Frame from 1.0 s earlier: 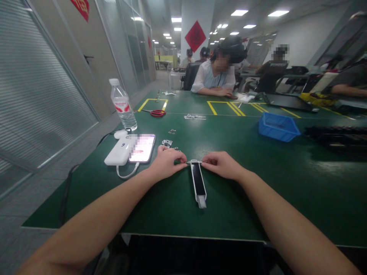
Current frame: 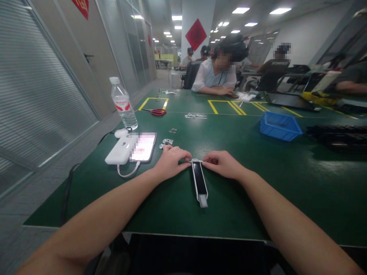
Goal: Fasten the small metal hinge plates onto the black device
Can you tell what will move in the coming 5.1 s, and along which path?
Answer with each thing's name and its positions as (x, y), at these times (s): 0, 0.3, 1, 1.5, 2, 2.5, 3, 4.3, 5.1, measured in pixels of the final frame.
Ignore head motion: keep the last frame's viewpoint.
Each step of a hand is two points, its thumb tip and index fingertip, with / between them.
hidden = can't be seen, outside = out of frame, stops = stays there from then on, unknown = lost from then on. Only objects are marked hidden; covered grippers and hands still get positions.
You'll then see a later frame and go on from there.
left hand: (189, 164)/(191, 159) (189, 164)/(191, 159) (178, 158)/(182, 148) (176, 156)/(182, 152) (179, 156)/(184, 151) (195, 161)/(191, 155) (190, 159)/(189, 156) (186, 162)/(187, 164) (187, 163)/(187, 164)
right hand: (203, 164)/(204, 166) (203, 164)/(204, 166) (204, 165)/(204, 165) (204, 165)/(204, 166) (204, 164)/(203, 164) (197, 164)/(196, 162) (204, 162)/(203, 160) (201, 165)/(198, 160) (202, 163)/(202, 165)

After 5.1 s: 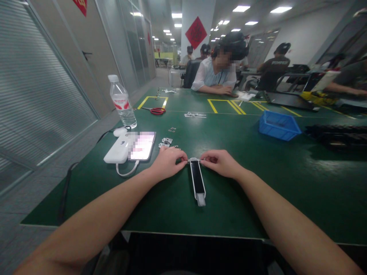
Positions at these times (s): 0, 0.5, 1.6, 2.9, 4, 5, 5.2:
left hand: (186, 162)/(186, 163) (185, 163)/(186, 160) (176, 156)/(183, 150) (184, 160)/(185, 156) (186, 161)/(187, 162) (187, 162)/(189, 158) (187, 163)/(190, 157)

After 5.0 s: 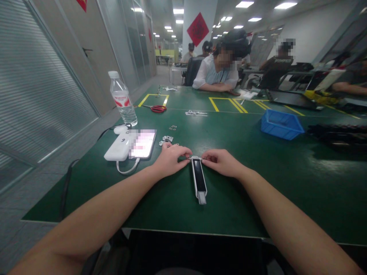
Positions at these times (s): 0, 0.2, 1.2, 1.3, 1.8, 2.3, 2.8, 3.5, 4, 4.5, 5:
left hand: (188, 160)/(190, 156) (188, 162)/(191, 155) (181, 156)/(182, 140) (180, 155)/(182, 142) (177, 154)/(185, 148) (192, 158)/(191, 147) (196, 160)/(192, 145) (192, 158)/(192, 152) (188, 163)/(190, 158) stops
right hand: (203, 162)/(201, 163) (203, 162)/(202, 163) (204, 164)/(201, 162) (204, 164)/(201, 162) (204, 164)/(201, 162) (200, 160)/(198, 153) (198, 162)/(196, 162) (206, 160)/(204, 159) stops

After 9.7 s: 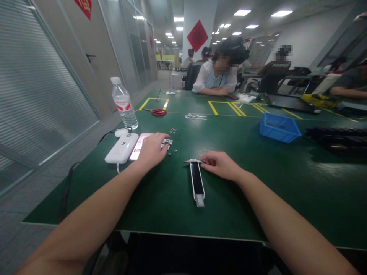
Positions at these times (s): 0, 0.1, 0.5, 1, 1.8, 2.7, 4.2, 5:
small metal hinge plate: (163, 145) (163, 145) (166, 147) (167, 148) (166, 150) hidden (179, 162) (179, 163)
left hand: (167, 144)/(170, 139) (166, 145)/(169, 139) (162, 146)/(167, 139) (165, 149)/(167, 144) (166, 152)/(167, 146) (171, 152)/(167, 148) (183, 167)/(186, 160) (183, 168)/(188, 162)

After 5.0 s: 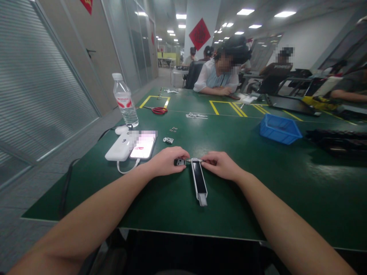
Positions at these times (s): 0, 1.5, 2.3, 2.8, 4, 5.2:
small metal hinge plate: (168, 140) hidden (179, 145) (199, 152) (209, 156) (211, 158)
left hand: (184, 166)/(189, 161) (177, 150)/(178, 138) (180, 152)/(182, 140) (191, 163)/(197, 150) (185, 163)/(190, 159) (185, 162)/(186, 161)
right hand: (202, 164)/(199, 165) (203, 163)/(199, 162) (203, 163)/(199, 162) (207, 160)/(197, 149) (214, 158)/(204, 155) (209, 160)/(206, 160)

